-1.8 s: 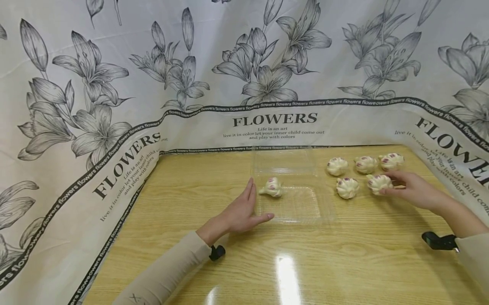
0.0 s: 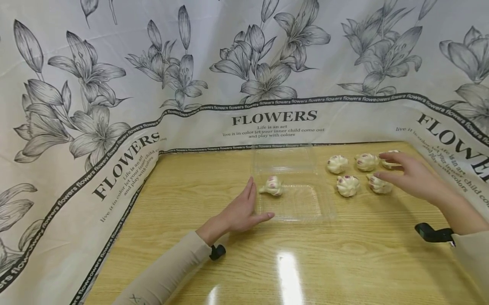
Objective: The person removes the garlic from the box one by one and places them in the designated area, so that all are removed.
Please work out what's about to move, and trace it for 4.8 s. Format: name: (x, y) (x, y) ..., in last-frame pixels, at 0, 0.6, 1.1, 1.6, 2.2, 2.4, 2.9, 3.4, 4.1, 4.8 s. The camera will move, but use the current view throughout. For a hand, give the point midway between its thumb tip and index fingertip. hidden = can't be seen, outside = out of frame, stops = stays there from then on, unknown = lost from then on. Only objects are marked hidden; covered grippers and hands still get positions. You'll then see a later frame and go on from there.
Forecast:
white garlic bulb with purple marks: (273, 186) (273, 186) (273, 186) (273, 186) (273, 186) (273, 186) (273, 194) (271, 199) (272, 202) (283, 198)
right hand: (382, 164) (338, 175) (315, 182) (301, 186) (290, 185) (287, 184) (284, 189) (280, 198) (279, 201) (290, 197)

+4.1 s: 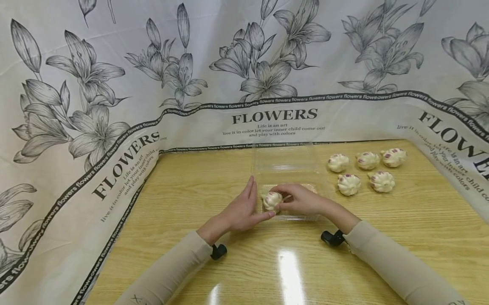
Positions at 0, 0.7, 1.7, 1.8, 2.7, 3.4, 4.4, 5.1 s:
white garlic bulb with purple marks: (272, 201) (283, 198) (312, 187) (316, 186) (342, 177) (378, 169) (412, 179) (413, 179)
right hand: (279, 200) (290, 196) (319, 186) (322, 185) (348, 176) (384, 166) (419, 175) (419, 173)

